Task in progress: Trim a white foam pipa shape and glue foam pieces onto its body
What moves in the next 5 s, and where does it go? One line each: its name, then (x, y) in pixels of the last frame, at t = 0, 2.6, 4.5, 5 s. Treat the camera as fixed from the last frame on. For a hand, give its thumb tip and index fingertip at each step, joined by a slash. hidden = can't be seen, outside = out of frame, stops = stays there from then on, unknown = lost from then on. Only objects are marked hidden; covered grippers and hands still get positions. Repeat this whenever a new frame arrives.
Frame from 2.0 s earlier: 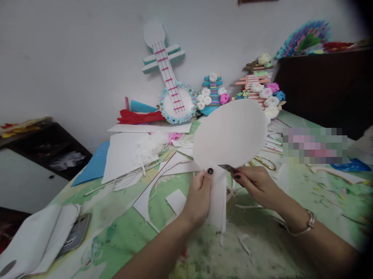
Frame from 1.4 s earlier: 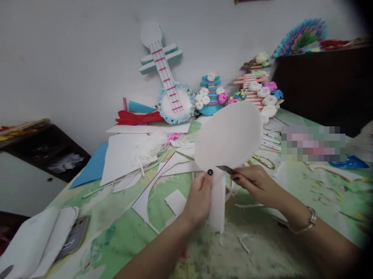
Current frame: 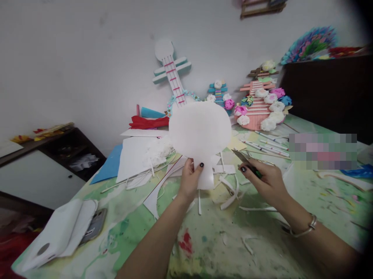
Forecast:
white foam pipa shape: (200, 138) (204, 143) (209, 147) (217, 147)
green-handled utility knife: (254, 170) (230, 192) (233, 187) (237, 182)
left hand: (205, 163)/(201, 159) (201, 167)/(208, 176) (208, 171)/(214, 179) (211, 176)/(214, 181)
right hand: (242, 169)/(242, 172) (223, 196)/(225, 197) (228, 188)/(228, 190) (233, 183)/(231, 184)

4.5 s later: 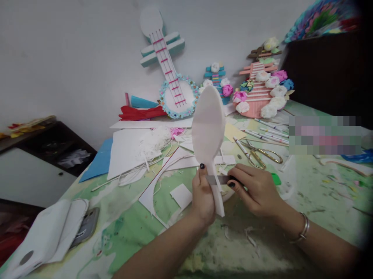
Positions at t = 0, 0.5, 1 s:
white foam pipa shape: (209, 136) (217, 137) (202, 134)
green-handled utility knife: (235, 180) (240, 174) (251, 165)
left hand: (208, 164)/(214, 172) (211, 168)/(215, 174) (196, 162)/(202, 163)
right hand: (231, 182)/(230, 183) (235, 175)/(233, 176) (244, 164)/(242, 166)

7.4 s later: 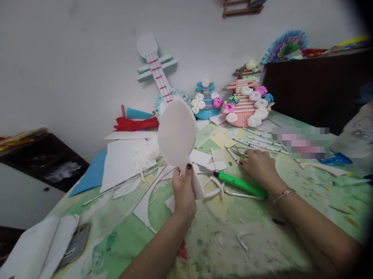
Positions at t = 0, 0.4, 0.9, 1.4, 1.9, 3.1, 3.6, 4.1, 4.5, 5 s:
white foam pipa shape: (178, 141) (168, 139) (154, 138) (160, 138) (158, 140) (156, 141) (166, 142) (166, 143) (169, 141) (182, 138)
gold-handled scissors: (240, 156) (246, 158) (218, 182) (211, 194) (210, 192) (215, 187) (213, 190) (212, 191) (220, 178) (218, 181)
left hand: (189, 164)/(187, 164) (179, 163)/(181, 164) (167, 161)/(172, 161) (169, 164)/(179, 165) (169, 166)/(175, 164) (170, 167)/(175, 165) (176, 168)/(180, 165) (176, 170)/(179, 166) (179, 162)/(180, 161) (186, 160)/(189, 158)
right hand: (245, 160)/(246, 157) (248, 159)/(254, 164) (215, 197)/(216, 182) (210, 204)/(205, 196) (214, 199)/(206, 192) (209, 194)/(209, 192) (205, 201)/(209, 196) (206, 198)/(208, 193) (213, 181)/(213, 185) (209, 185)/(208, 185)

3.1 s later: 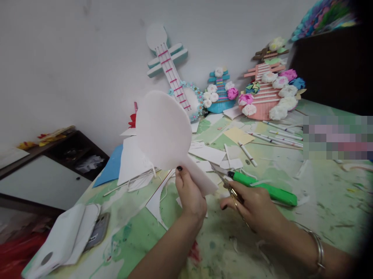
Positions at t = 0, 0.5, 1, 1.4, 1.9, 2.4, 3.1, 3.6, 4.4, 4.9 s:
white foam pipa shape: (166, 137) (176, 139) (176, 139) (179, 137) (193, 134) (183, 148) (181, 149) (183, 166) (157, 186) (155, 189)
green-handled utility knife: (258, 186) (258, 186) (258, 186) (258, 186) (258, 186) (258, 186) (258, 186) (258, 186) (258, 186) (271, 173)
gold-handled scissors: (233, 193) (229, 196) (229, 197) (239, 181) (236, 183) (259, 165) (257, 163) (255, 175) (258, 159) (269, 163)
left hand: (181, 165)/(186, 162) (187, 166)/(191, 162) (187, 168)/(190, 163) (190, 160)/(191, 158) (198, 158)/(201, 156) (210, 163)/(210, 164) (229, 175)/(230, 176) (220, 179)/(219, 157) (220, 185)/(216, 167) (222, 184)/(216, 183)
right hand: (224, 196)/(224, 194) (219, 203)/(223, 197) (220, 201)/(222, 195) (228, 182)/(228, 186) (223, 187)/(222, 186) (243, 162)/(246, 171) (240, 167)/(243, 166) (242, 175)/(236, 170) (257, 165)/(255, 166) (263, 173)/(262, 171)

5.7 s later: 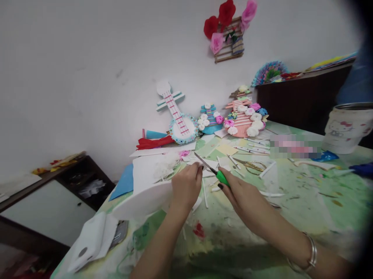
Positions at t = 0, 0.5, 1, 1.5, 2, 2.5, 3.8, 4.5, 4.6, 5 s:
white foam pipa shape: (149, 200) (153, 199) (155, 197) (155, 200) (155, 198) (154, 194) (187, 156) (198, 146) (202, 149) (205, 154)
green-handled utility knife: (221, 177) (219, 179) (220, 179) (221, 179) (222, 182) (222, 185) (236, 174) (216, 152) (220, 152) (229, 154)
left hand: (199, 168)/(200, 166) (203, 170)/(204, 170) (206, 171)/(206, 172) (209, 173)/(209, 172) (208, 174)/(208, 171) (203, 171)/(204, 167) (169, 140)/(164, 137) (205, 150)/(202, 141) (209, 152)/(208, 145) (208, 161)/(208, 156)
right hand: (222, 187)/(217, 169) (218, 190)/(216, 178) (220, 190)/(217, 182) (221, 191)/(219, 186) (222, 194)/(219, 188) (220, 194)/(218, 188) (232, 180)/(232, 174) (222, 164)/(215, 160) (226, 166)/(220, 158) (226, 168)/(239, 169)

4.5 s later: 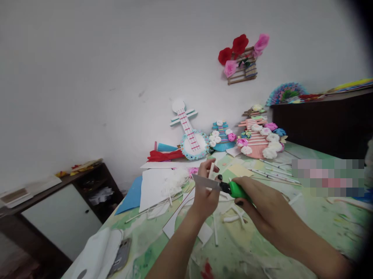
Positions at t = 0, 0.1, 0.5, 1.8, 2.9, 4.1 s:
white foam pipa shape: (212, 172) (216, 176) (220, 183) hidden outside outside
green-handled utility knife: (234, 189) (240, 191) (253, 196) (225, 186) (226, 179) (222, 177)
left hand: (219, 178)/(216, 167) (223, 180)/(222, 172) (223, 190)/(222, 186) unknown
right hand: (238, 198)/(231, 191) (243, 201)/(236, 189) (244, 205)/(259, 206) (211, 192)/(238, 192) (214, 185)/(237, 186) (211, 184)/(236, 185)

